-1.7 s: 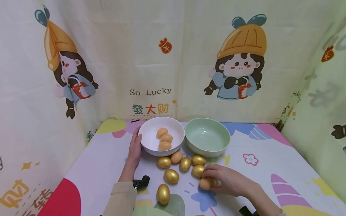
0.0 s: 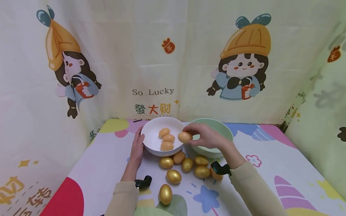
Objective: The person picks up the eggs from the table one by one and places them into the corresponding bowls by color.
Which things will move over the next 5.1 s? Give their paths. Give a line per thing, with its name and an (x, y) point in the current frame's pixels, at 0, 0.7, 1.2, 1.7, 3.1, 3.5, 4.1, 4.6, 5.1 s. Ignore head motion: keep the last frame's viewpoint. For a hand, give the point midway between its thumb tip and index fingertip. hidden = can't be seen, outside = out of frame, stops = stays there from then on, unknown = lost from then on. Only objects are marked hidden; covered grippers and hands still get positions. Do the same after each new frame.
brown egg: (185, 137) (176, 132) (171, 136) (172, 140) (171, 143) stops
right hand: (185, 139) (174, 134) (172, 137) (171, 143) (170, 144) (170, 140) (175, 135) (185, 137) (193, 142)

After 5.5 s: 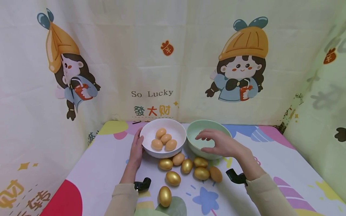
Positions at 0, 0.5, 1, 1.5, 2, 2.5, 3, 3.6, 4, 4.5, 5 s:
brown egg: (216, 174) (216, 174) (216, 174) (216, 174) (215, 174) (215, 174) (217, 174) (216, 170) (205, 160) (189, 143) (177, 136)
right hand: (199, 147) (209, 154) (215, 164) (216, 170) (214, 174) (212, 176) (213, 177) (213, 173) (202, 163) (186, 145) (173, 138)

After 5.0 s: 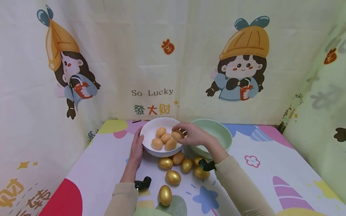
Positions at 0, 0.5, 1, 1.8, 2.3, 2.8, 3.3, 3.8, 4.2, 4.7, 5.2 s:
brown egg: (177, 136) (166, 136) (157, 139) (150, 142) (151, 144) (153, 146) stops
right hand: (174, 137) (163, 137) (153, 140) (145, 145) (147, 146) (149, 143) (153, 139) (158, 135) (166, 137) (175, 143) (179, 152)

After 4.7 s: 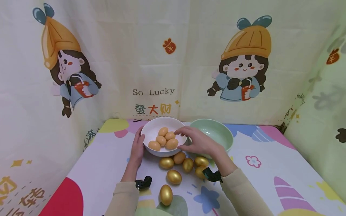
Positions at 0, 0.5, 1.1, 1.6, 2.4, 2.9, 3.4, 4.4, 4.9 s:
right hand: (176, 142) (180, 151) (180, 162) (179, 164) (179, 166) (178, 165) stops

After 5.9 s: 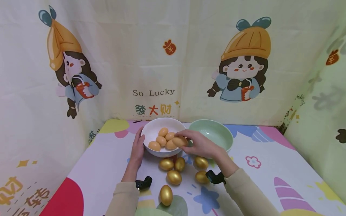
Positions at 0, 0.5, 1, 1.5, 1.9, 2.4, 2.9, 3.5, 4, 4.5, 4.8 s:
brown egg: (180, 142) (173, 137) (167, 139) (165, 142) (164, 142) (164, 144) stops
right hand: (178, 144) (172, 138) (165, 140) (162, 143) (161, 143) (161, 147) (162, 145) (164, 137) (165, 135) (168, 141) (175, 143)

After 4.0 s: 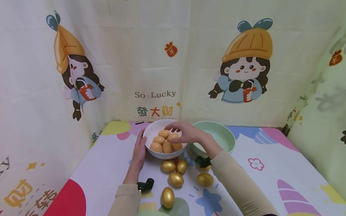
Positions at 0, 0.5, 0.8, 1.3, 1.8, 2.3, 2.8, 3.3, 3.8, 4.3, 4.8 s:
left hand: (144, 132) (144, 133) (144, 132) (144, 132) (144, 133) (143, 132) (142, 133) (140, 136) (140, 144) (148, 157) (164, 178)
right hand: (167, 137) (170, 143) (176, 144) (190, 146) (212, 138) (225, 131) (236, 131) (239, 133) (237, 134) stops

